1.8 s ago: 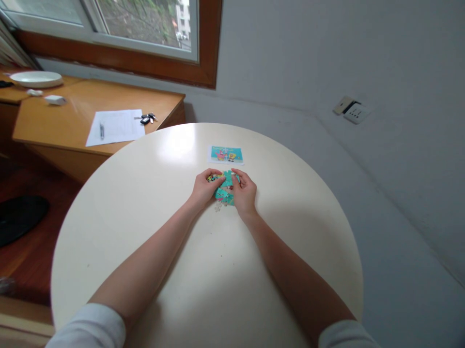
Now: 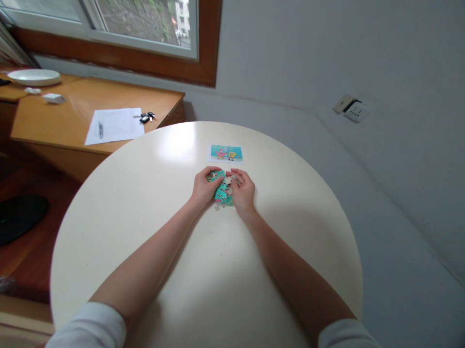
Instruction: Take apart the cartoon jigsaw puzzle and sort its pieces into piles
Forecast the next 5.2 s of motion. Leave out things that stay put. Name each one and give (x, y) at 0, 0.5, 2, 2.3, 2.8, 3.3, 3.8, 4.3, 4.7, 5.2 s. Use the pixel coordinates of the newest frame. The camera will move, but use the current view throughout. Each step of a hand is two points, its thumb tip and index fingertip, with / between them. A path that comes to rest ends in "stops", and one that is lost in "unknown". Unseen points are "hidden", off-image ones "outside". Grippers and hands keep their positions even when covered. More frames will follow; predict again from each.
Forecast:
left hand: (224, 178)/(221, 172) (212, 171)/(211, 166) (220, 171)/(218, 169) (223, 173)/(220, 164) (222, 174)/(218, 162) (226, 175)/(224, 175) (225, 176)/(222, 178) stops
right hand: (230, 179)/(231, 171) (217, 183)/(221, 170) (227, 179)/(228, 166) (227, 177)/(232, 166) (227, 176)/(227, 176) (228, 174)/(230, 176) (229, 173)/(224, 172) (232, 172)/(228, 174) (229, 174)/(225, 174) (230, 173)/(229, 185)

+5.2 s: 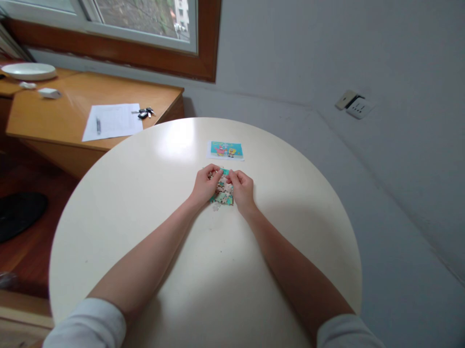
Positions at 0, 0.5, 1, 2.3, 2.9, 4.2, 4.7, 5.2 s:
left hand: (224, 171)/(221, 176) (223, 169)/(218, 176) (213, 169)/(209, 175) (227, 171)/(219, 179) (226, 171)/(221, 176) (230, 174)/(221, 176) (227, 177)/(222, 180) (226, 176)/(224, 179)
right hand: (230, 169)/(229, 182) (228, 171)/(225, 178) (219, 195)/(220, 180) (228, 173)/(228, 173) stops

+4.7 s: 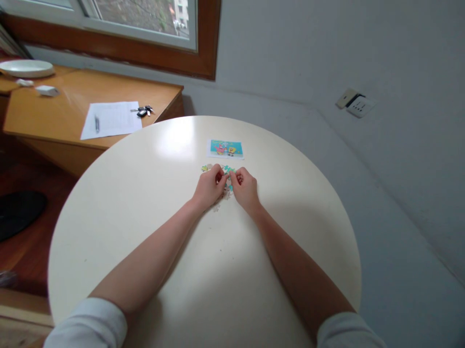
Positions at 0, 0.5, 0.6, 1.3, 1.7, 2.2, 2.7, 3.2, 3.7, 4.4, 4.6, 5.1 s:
cartoon jigsaw puzzle pieces: (227, 183) (226, 182) (226, 182) (227, 184) (227, 184) (225, 185) (225, 185) (216, 187) (215, 185) (212, 187) stops
left hand: (227, 176)/(222, 179) (226, 175)/(224, 178) (226, 175)/(224, 178) (227, 175)/(224, 179) (226, 174)/(222, 180) (224, 169)/(220, 178) (220, 169)/(216, 179) (209, 166)/(203, 176) (204, 167)/(204, 163) (206, 197)/(205, 193) (206, 195)/(206, 197) (203, 190)/(204, 187)
right hand: (230, 172)/(234, 180) (228, 174)/(229, 180) (229, 174)/(229, 180) (230, 172)/(230, 178) (230, 171)/(231, 177) (231, 172)/(233, 181) (231, 173)/(232, 182) (213, 196)/(215, 177) (225, 179)/(220, 180) (217, 184)/(213, 180) (209, 192)/(207, 190) (211, 190)/(211, 187)

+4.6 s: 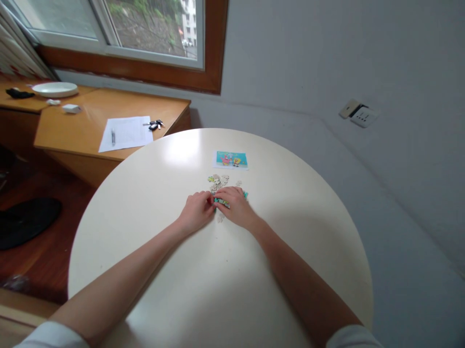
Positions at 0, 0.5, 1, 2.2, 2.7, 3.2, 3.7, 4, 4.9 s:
left hand: (212, 205)/(212, 207) (209, 200)/(211, 197) (210, 199)/(211, 200) (209, 205)/(218, 192) (211, 205)/(218, 202) (209, 200)/(213, 199) (211, 198)/(212, 199) (217, 200)/(216, 201) (218, 201)/(217, 205)
right hand: (215, 202)/(213, 201) (217, 200)/(217, 197) (217, 199)/(219, 203) (223, 195)/(218, 196) (242, 176)/(240, 181) (230, 195)/(231, 186) (239, 206)/(235, 201) (234, 201)/(233, 202) (219, 193)/(222, 196)

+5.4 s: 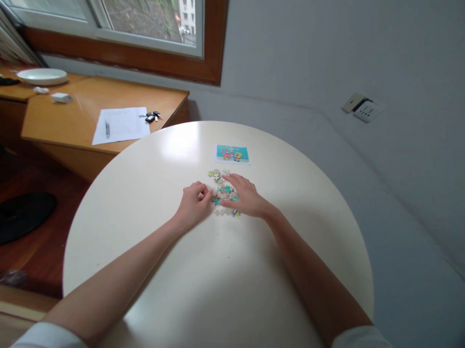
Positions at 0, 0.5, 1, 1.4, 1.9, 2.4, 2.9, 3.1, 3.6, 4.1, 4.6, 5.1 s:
left hand: (210, 192)/(206, 201) (211, 191)/(207, 197) (215, 193)/(215, 195) (213, 192)/(215, 195) (214, 192)/(215, 196) (216, 191)/(215, 196) (214, 193)/(209, 198) (215, 192)/(210, 198) (217, 193)/(212, 201) (219, 196)/(216, 204) (216, 193)/(206, 204) (210, 192)/(210, 195)
right hand: (221, 202)/(222, 179) (223, 196)/(221, 196) (219, 194)/(218, 199) (222, 188)/(221, 198) (223, 187)/(223, 194) (223, 188)/(224, 192) (229, 224)/(225, 218) (229, 223)/(227, 220) (227, 216)/(226, 218) (226, 200)/(224, 197) (228, 187)/(223, 181) (219, 192)/(218, 196)

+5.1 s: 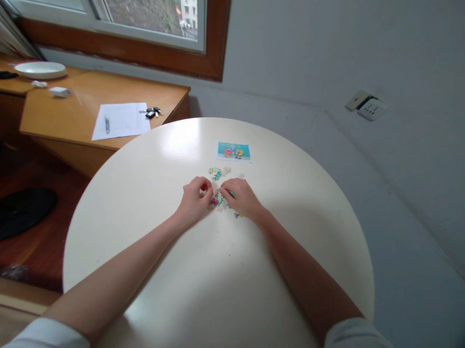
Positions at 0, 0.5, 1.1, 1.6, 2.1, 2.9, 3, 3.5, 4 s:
left hand: (211, 189)/(211, 192) (207, 187)/(209, 189) (210, 186)/(210, 181) (214, 190)/(214, 189) (216, 193)/(219, 192) (219, 190)/(216, 191) (220, 190)/(216, 188) (217, 190)/(215, 188) (209, 189)/(212, 189)
right hand: (220, 189)/(219, 194) (213, 184)/(210, 171) (221, 175)/(218, 181) (219, 178)/(219, 185) (220, 182)/(223, 191) (219, 182)/(224, 190) (221, 182)/(225, 189) (222, 184)/(222, 191) (233, 186)/(229, 191)

